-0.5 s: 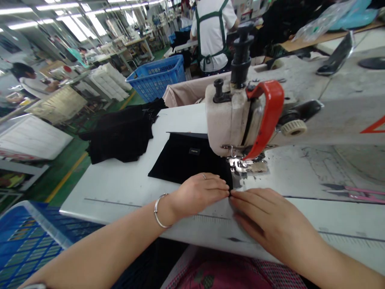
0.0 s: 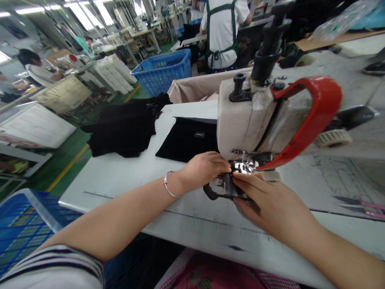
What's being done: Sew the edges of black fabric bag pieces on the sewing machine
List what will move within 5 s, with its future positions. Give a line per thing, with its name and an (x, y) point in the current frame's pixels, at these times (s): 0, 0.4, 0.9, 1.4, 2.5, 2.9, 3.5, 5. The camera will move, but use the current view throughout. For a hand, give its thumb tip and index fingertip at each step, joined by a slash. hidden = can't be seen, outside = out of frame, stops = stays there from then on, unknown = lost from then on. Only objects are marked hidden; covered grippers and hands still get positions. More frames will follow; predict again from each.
black fabric bag piece with label: (191, 142) (192, 137) (181, 196) (212, 243) (204, 226) (203, 218) (204, 219) (204, 174)
left hand: (226, 170)/(232, 172) (226, 161)/(229, 165) (221, 173)/(227, 171) (225, 185)/(235, 177) (181, 261)/(202, 236) outside outside (229, 238)/(239, 232)
right hand: (239, 198)/(234, 181) (245, 191)/(239, 183) (255, 180)/(254, 177) (247, 194)/(234, 185) (226, 256)/(233, 267) outside outside (252, 247)/(236, 232)

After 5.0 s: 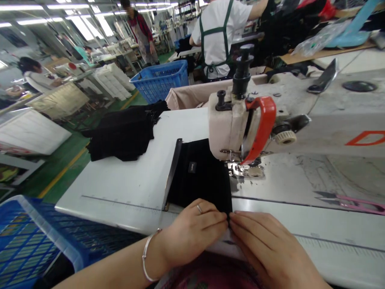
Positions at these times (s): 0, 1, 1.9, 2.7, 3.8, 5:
black fabric bag piece with label: (200, 175) (198, 140) (194, 145) (185, 205) (192, 193) (189, 172)
left hand: (223, 232)/(232, 228) (220, 169)/(225, 171) (218, 167)/(223, 169) (217, 186)/(228, 179) (237, 246)/(239, 214) (228, 206)/(233, 193)
right hand: (244, 240)/(230, 227) (236, 191)/(227, 182) (235, 189)/(226, 182) (246, 181)/(243, 177) (249, 224)/(246, 236) (244, 197)/(227, 189)

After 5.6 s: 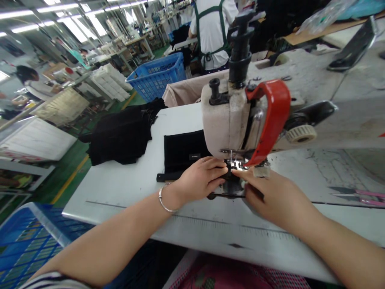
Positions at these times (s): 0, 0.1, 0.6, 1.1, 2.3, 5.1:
black fabric bag piece with label: (189, 154) (191, 146) (191, 154) (191, 149) (180, 152) hidden
left hand: (225, 180)/(230, 173) (220, 177)/(226, 172) (225, 179)/(230, 177) (225, 171)/(229, 170) (219, 168)/(225, 168) unknown
right hand: (248, 185)/(238, 177) (251, 180)/(245, 176) (242, 185)/(233, 179) (242, 181)/(232, 171) (241, 180)/(233, 178) unknown

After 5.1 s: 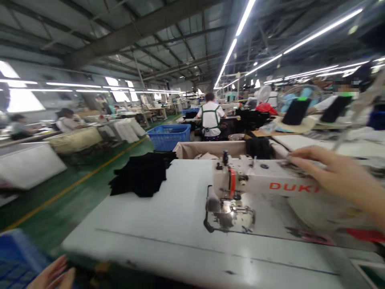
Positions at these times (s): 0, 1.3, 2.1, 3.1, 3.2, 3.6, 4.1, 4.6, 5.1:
black fabric bag piece with label: hidden hidden (197, 268) (208, 279) (208, 279) (209, 271) (206, 273) outside (191, 222)
right hand: (294, 163)/(288, 158) (228, 246)/(220, 232) (225, 254)/(223, 256) (232, 271)/(232, 263) (230, 270)/(231, 262) (229, 267)/(223, 263) (228, 258)/(230, 264) (215, 287)/(185, 288) (224, 220)/(216, 219)

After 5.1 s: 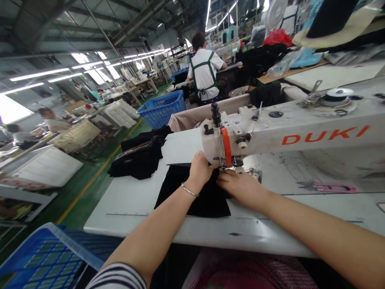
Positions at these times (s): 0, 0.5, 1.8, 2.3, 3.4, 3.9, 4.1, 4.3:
left hand: (216, 165)/(216, 162) (219, 183)/(226, 178) (231, 212)/(230, 183) (211, 207)/(220, 194) (220, 221)/(232, 212) (229, 233)/(239, 226) stops
right hand: (227, 186)/(219, 186) (234, 194)/(225, 190) (244, 194)/(230, 192) (238, 199)/(243, 199) (246, 232)/(239, 235) (249, 241)/(240, 241) (248, 239)/(242, 241) (250, 238)/(243, 241)

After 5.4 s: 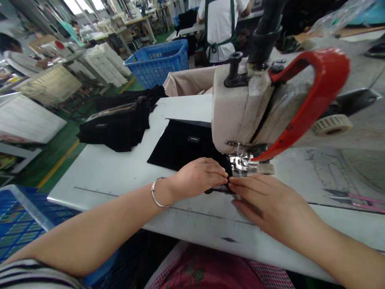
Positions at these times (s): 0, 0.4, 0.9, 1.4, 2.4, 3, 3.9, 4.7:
black fabric bag piece with label: (186, 147) (188, 133) (188, 131) (191, 157) (200, 226) (193, 208) (198, 211) (198, 197)
left hand: (222, 182)/(230, 186) (222, 160)/(227, 165) (222, 158)/(225, 161) unknown
right hand: (238, 200)/(230, 189) (234, 190)/(229, 174) (234, 186)/(227, 175) (249, 176)/(247, 171) (238, 188)/(228, 179) (226, 202)/(224, 182) outside (250, 280)/(232, 265)

